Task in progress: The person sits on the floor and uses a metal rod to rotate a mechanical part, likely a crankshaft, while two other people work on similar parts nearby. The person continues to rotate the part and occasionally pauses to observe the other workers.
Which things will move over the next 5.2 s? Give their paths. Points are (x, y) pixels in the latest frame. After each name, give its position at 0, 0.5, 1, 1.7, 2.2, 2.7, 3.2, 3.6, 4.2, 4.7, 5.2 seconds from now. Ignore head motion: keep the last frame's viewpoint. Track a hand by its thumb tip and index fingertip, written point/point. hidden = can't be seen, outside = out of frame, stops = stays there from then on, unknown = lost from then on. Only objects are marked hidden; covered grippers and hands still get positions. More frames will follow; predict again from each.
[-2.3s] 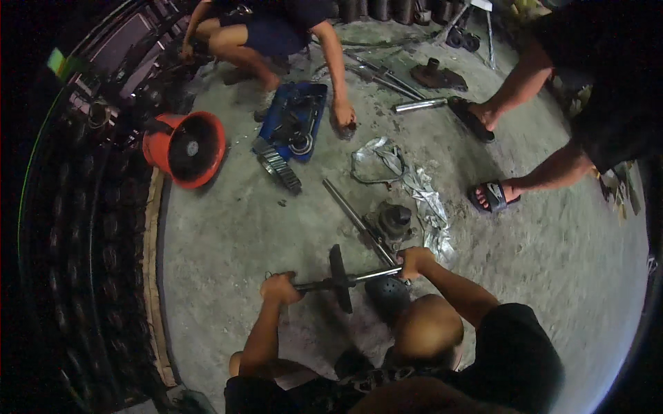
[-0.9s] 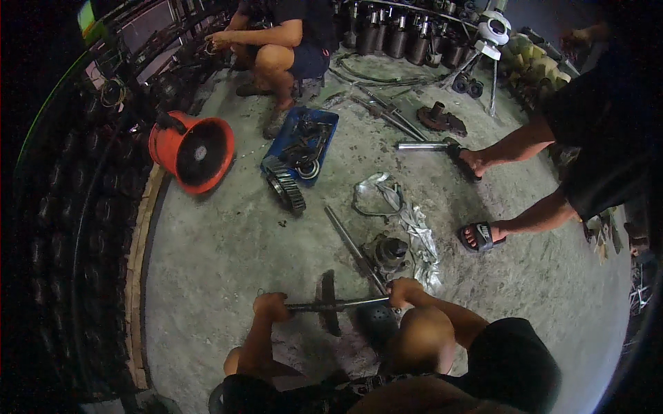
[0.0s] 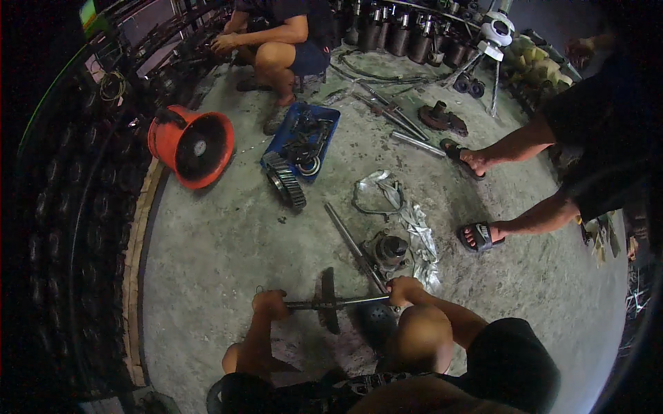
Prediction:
metal rod with dark central disc: (328, 303) (330, 302) (331, 303) (335, 301) (326, 303) (344, 303) (333, 300) (336, 301) (325, 308) (317, 321) (320, 314)
left hand: (289, 311)/(283, 296) (295, 310)/(285, 295) (294, 311)/(286, 295) (297, 308)/(290, 291) (289, 312)/(281, 296) (299, 309)/(294, 296) (296, 309)/(287, 296) (293, 310)/(289, 299) (294, 320)/(288, 313) stops
right hand: (391, 302)/(391, 293) (398, 302)/(397, 294) (398, 302)/(397, 293) (397, 302)/(398, 289) (397, 303)/(394, 289) (405, 300)/(403, 291) (397, 300)/(394, 288) (392, 293)/(392, 287) (389, 295)/(390, 290) (389, 309)/(390, 304) (392, 307)/(391, 304)

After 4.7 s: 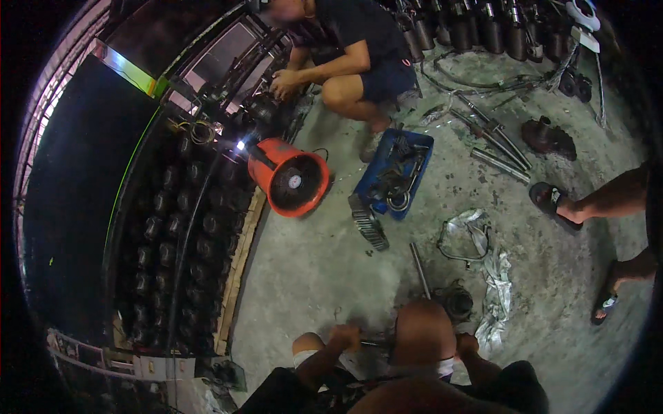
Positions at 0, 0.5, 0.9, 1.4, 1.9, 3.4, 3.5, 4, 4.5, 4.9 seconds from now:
metal rod with dark central disc: (383, 342) (390, 336) (386, 338) (396, 334) (398, 335) stops
right hand: (455, 347)/(459, 342) (460, 345)/(461, 341) (460, 351)/(462, 343) (459, 335)/(464, 335) (463, 335)/(468, 335) (463, 347)/(469, 346) stops

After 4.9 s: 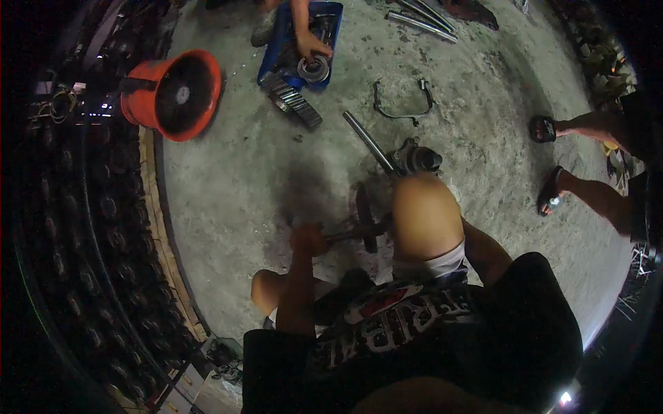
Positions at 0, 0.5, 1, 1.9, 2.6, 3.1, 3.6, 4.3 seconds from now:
metal rod with dark central disc: (366, 227) (366, 230) (363, 230) (364, 228) (368, 226) (367, 232) (370, 227) (381, 226)
left hand: (328, 244)/(320, 227) (329, 244)/(319, 232) (331, 244)/(320, 231) (330, 244)/(318, 228) (329, 248)/(319, 232) (328, 248)/(319, 235) (327, 243)/(319, 230) (345, 245)/(337, 235)
right hand: (433, 210)/(436, 204) (431, 208)/(434, 201) (431, 205)/(434, 197) (433, 201)/(435, 191) (438, 210)/(439, 198) (436, 209)/(436, 196) (431, 209)/(431, 195) (449, 221)/(460, 197)

